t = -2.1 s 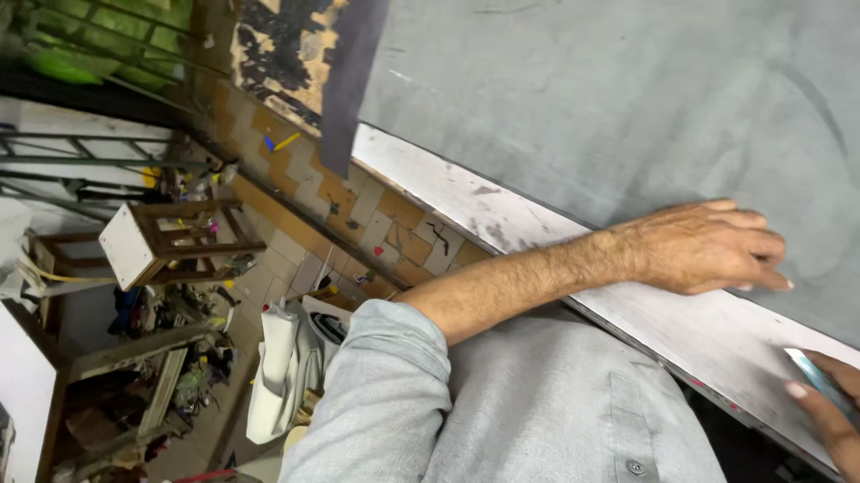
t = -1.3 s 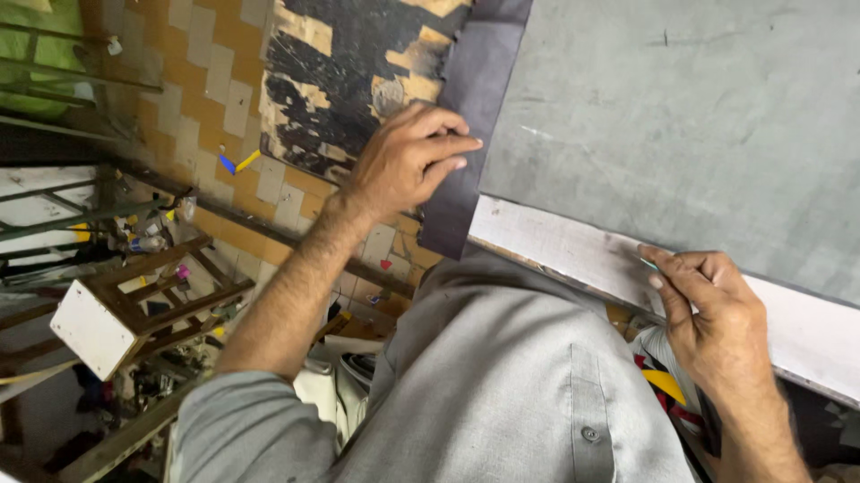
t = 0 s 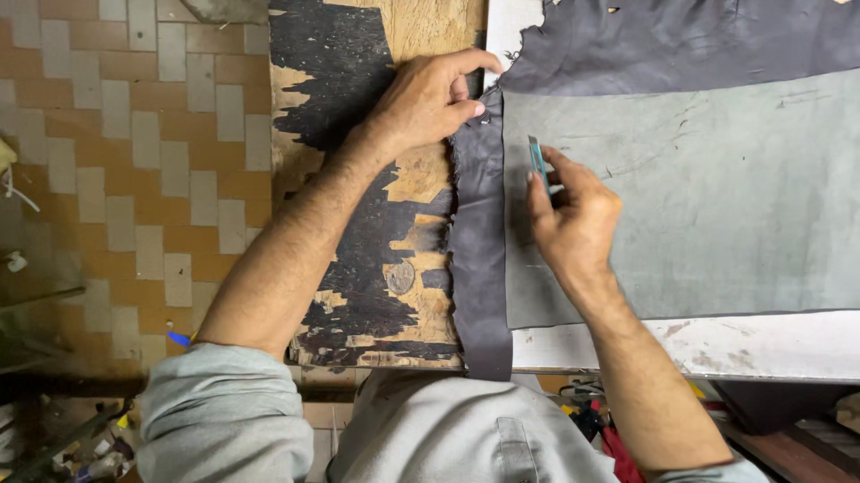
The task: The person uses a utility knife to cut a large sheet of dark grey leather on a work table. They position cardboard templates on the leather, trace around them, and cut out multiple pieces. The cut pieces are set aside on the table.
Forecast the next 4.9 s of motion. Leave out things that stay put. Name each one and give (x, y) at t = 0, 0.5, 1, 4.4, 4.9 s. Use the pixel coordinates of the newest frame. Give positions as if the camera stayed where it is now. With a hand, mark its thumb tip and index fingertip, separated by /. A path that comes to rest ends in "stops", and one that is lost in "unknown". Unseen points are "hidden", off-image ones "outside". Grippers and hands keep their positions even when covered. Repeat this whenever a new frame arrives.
teal utility knife: (539, 161) (507, 115) (500, 114) (514, 312) (523, 295)
long ragged dark leather piece: (685, 43) (687, 48) (686, 49) (581, 56) (468, 233)
left hand: (478, 110)/(493, 75) (464, 115)/(520, 76) (487, 116)/(515, 98) (457, 77)/(483, 43) (484, 295)/(441, 249)
right hand: (537, 177)/(548, 146) (501, 125)/(513, 94) (500, 125)/(507, 101) (521, 325)/(517, 306) (535, 299)/(530, 289)

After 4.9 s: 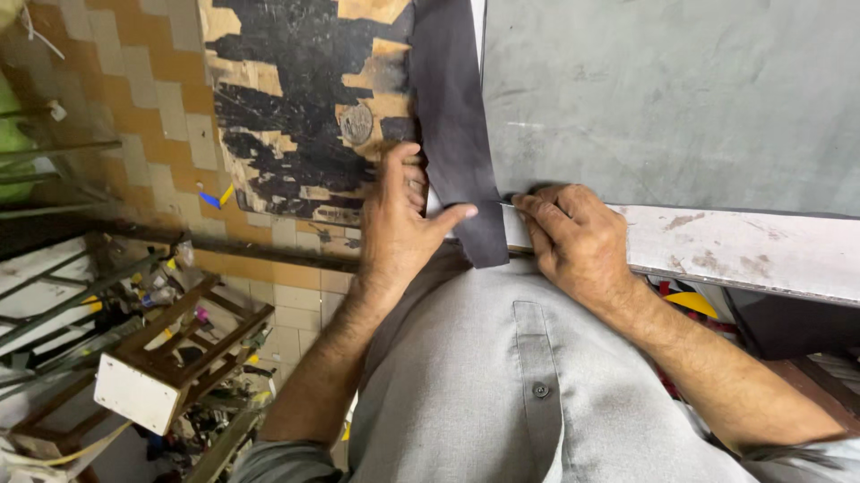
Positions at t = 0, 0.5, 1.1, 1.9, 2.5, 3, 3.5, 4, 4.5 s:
teal utility knife: (513, 207) (517, 235) (498, 226) (761, 112) outside outside outside outside outside
long ragged dark leather piece: (454, 121) (456, 132) (373, 41) outside outside outside outside outside outside
left hand: (469, 202)/(417, 140) (441, 173)/(391, 133) (337, 128)/(316, 90) outside outside outside outside outside outside
right hand: (529, 212)/(523, 199) (526, 242)/(520, 228) (513, 238)/(505, 221) (774, 137)/(757, 103) outside outside outside outside outside

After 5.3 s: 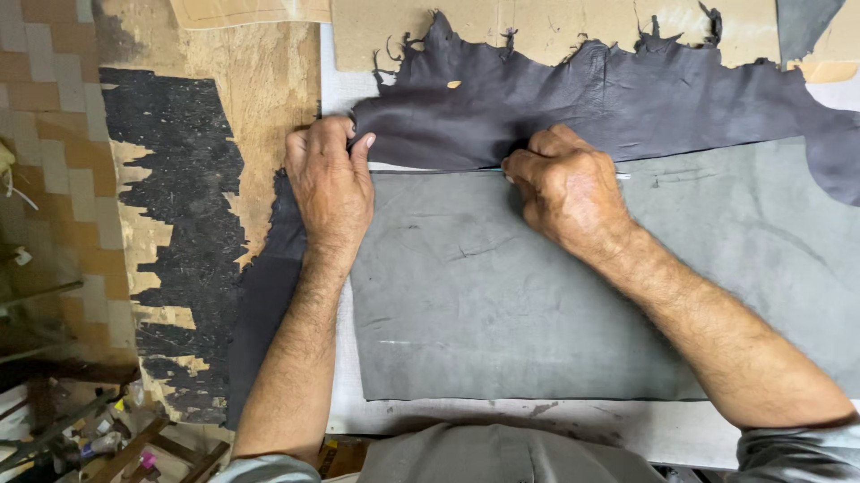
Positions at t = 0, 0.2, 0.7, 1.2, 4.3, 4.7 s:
teal utility knife: (505, 169) (535, 172) (635, 162) (728, 151) outside outside
long ragged dark leather piece: (578, 101) (582, 102) (586, 113) (577, 112) (601, 94) (601, 94)
left hand: (374, 138)/(353, 125) (368, 140)/(347, 135) (360, 143)/(339, 146) (354, 145)/(332, 148) (339, 294)/(323, 272) unknown
right hand: (532, 184)/(507, 167) (561, 185)/(540, 168) (656, 174)/(643, 161) (753, 159)/(740, 151) outside outside

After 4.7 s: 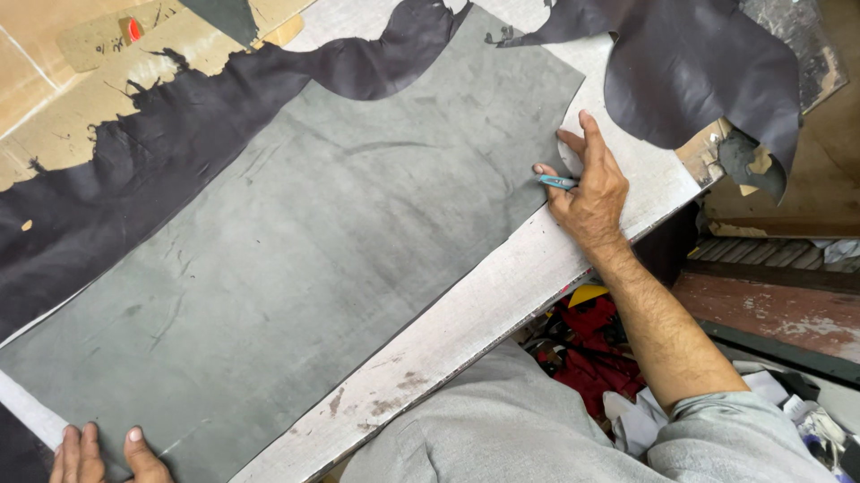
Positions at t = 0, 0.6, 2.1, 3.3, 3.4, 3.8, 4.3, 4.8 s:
teal utility knife: (556, 181) (564, 177) outside (341, 80) (345, 84) (349, 83) (354, 84) (383, 100)
right hand: (534, 168)/(584, 114) (551, 162)/(550, 147) outside (352, 96)/(333, 61) (353, 96)/(333, 63) (350, 92)/(331, 61) (352, 92)/(335, 68) (388, 104)/(369, 86)

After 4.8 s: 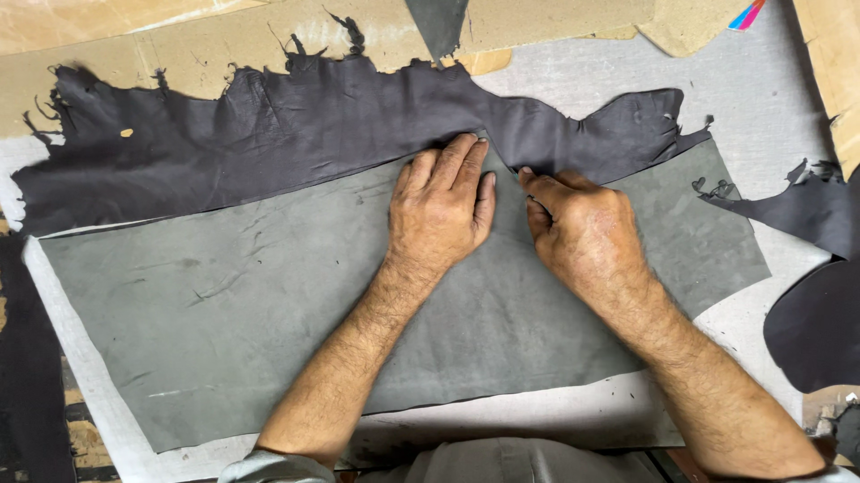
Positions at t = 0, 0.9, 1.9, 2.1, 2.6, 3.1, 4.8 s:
teal utility knife: (529, 196) (537, 191) (565, 197) (576, 196) (634, 187) outside hidden
light grey leather panel: (437, 302) (437, 302) (437, 302) (437, 302) (437, 302) (437, 302) (417, 363)
long ragged dark leather piece: (275, 134) (273, 130) (291, 123) (314, 113) (337, 112) (365, 97) (155, 390)
left hand: (491, 176)/(480, 141) (528, 126)/(513, 111) (530, 119)/(510, 107) (531, 118)/(510, 109) (529, 119)/(508, 108) (528, 114)/(510, 106) outside/(108, 452)
right hand: (531, 202)/(524, 174) (542, 198)/(542, 179) (581, 205)/(567, 189) (606, 211)/(585, 189) (670, 205)/(640, 177) (769, 164)/(738, 132) (695, 287)/(723, 279)

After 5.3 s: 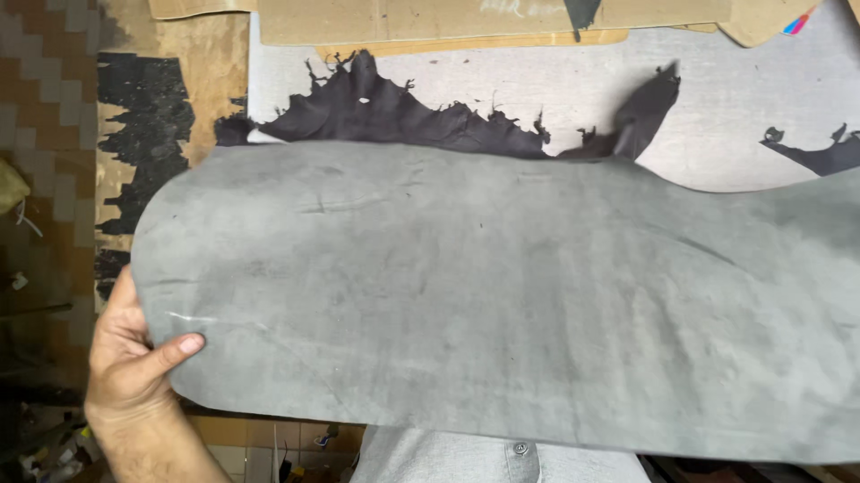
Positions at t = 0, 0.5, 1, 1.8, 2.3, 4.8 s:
teal utility knife: hidden (654, 229) (627, 237) (625, 230) (628, 235) hidden
light grey leather panel: (524, 295) (493, 297) (497, 292) (517, 284) (522, 284) (542, 251)
long ragged dark leather piece: (417, 121) (417, 121) (462, 140) (448, 137) (443, 142) (358, 110)
left hand: (201, 338)/(182, 252) (284, 337)/(275, 287) (286, 340)/(280, 294) (290, 336)/(283, 291) (295, 291)/(237, 253) (313, 254)/(259, 217)
right hand: (766, 316)/(790, 313) (602, 240)/(626, 230) (612, 177)/(613, 184) (608, 176)/(614, 179) (607, 177)/(613, 187) (736, 291)/(749, 275)

